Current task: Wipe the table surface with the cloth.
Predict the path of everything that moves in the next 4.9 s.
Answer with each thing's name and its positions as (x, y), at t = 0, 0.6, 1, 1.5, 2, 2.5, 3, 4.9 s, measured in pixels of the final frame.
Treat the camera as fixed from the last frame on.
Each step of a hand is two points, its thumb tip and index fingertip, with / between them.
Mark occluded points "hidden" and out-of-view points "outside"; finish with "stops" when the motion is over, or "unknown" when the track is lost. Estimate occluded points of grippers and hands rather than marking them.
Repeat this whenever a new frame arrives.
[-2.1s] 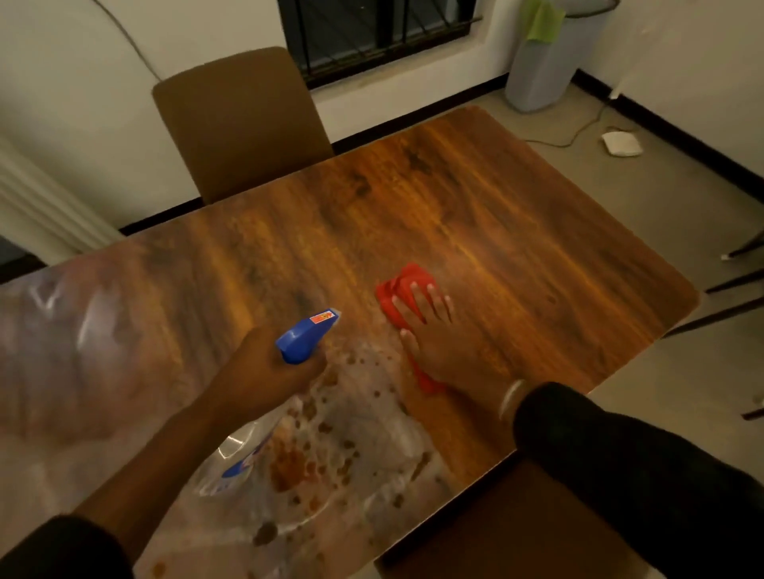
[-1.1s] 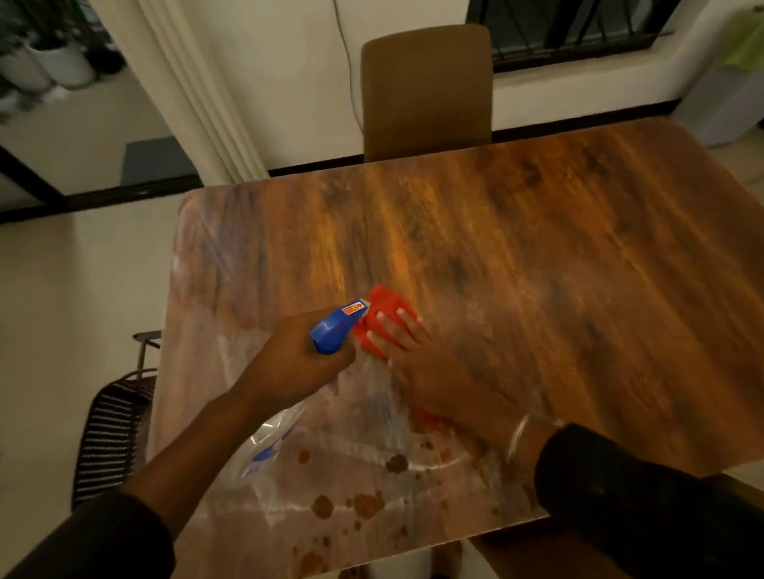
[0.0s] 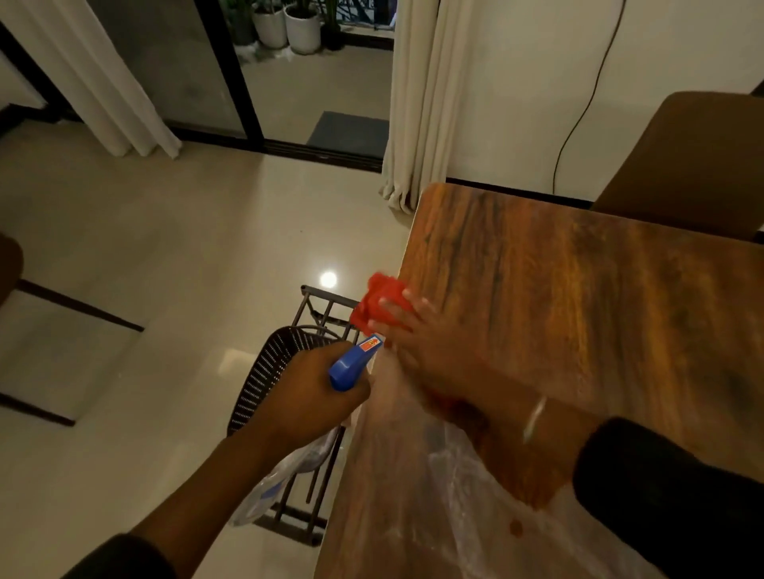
red cloth: (392, 318) (446, 309) (482, 416) (434, 433) (373, 519) (359, 466) (408, 395) hidden
clear spray bottle with blue nozzle: (304, 432) (315, 523) outside outside outside outside outside hidden
left hand: (368, 379)/(361, 382) (356, 502)/(351, 497) outside outside outside outside outside unknown
right hand: (393, 347)/(377, 326) (446, 316)/(438, 295) (487, 438)/(474, 400) (434, 457)/(427, 409) (366, 563)/(351, 506) (357, 517)/(349, 464) (395, 414)/(404, 370) unknown

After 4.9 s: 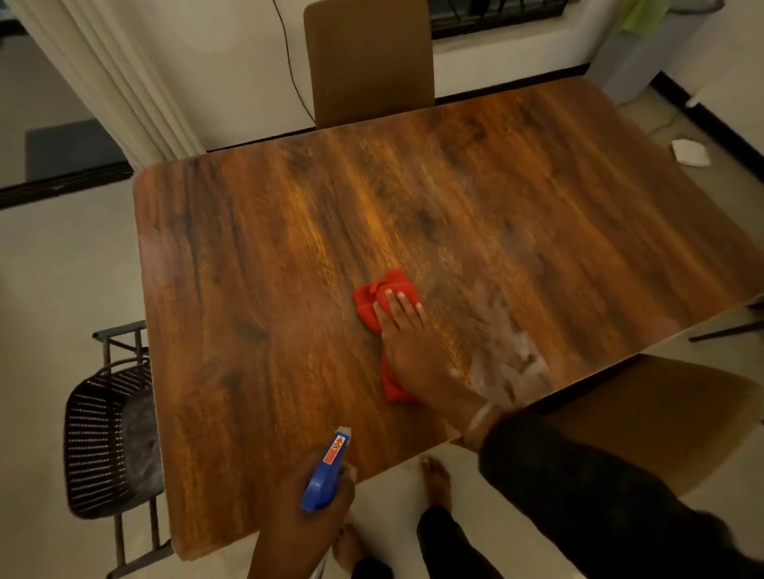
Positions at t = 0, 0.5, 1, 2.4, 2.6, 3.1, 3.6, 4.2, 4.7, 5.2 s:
red cloth: hidden hidden (478, 353) (525, 270) (448, 297) (558, 309) (682, 297) outside (606, 192) (508, 188)
clear spray bottle with blue nozzle: hidden hidden (433, 458) (437, 346) (444, 329) (509, 303) (534, 279) (603, 234) (599, 209) (500, 212)

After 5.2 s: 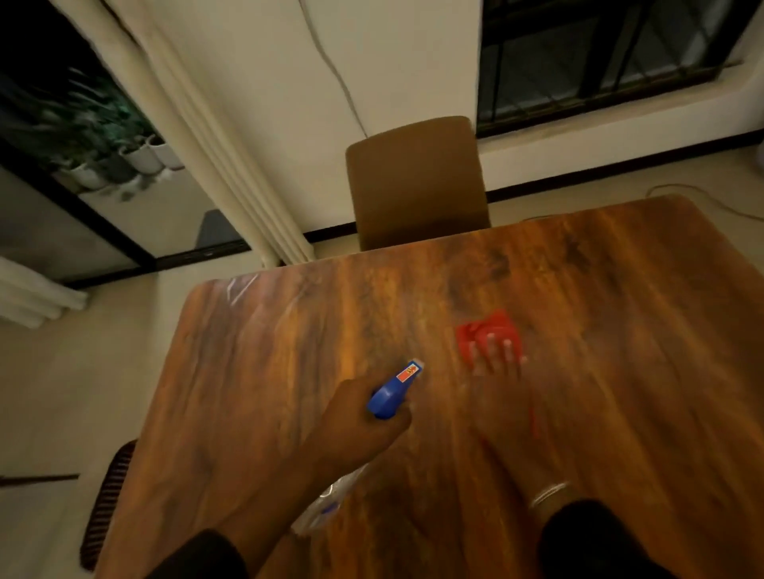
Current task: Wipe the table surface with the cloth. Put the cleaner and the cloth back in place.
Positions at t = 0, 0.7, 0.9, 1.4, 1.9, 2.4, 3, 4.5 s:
red cloth: (493, 352) (256, 374) (266, 358) (214, 380) (126, 399) (83, 440) (78, 475) (133, 448)
clear spray bottle with blue nozzle: (353, 454) (118, 462) (97, 476) (87, 426) outside outside (104, 536) (103, 534)
left hand: (408, 408)/(396, 413) (150, 407)/(143, 403) (121, 418)/(122, 412) (79, 379)/(92, 366) outside outside (95, 519)/(95, 515) (122, 451)/(102, 433)
right hand: (464, 376)/(470, 348) (242, 403)/(245, 387) (250, 372)/(260, 347) (205, 352)/(223, 330) (90, 380)/(139, 348) (59, 418)/(104, 397) (73, 443)/(87, 432) (151, 433)/(164, 410)

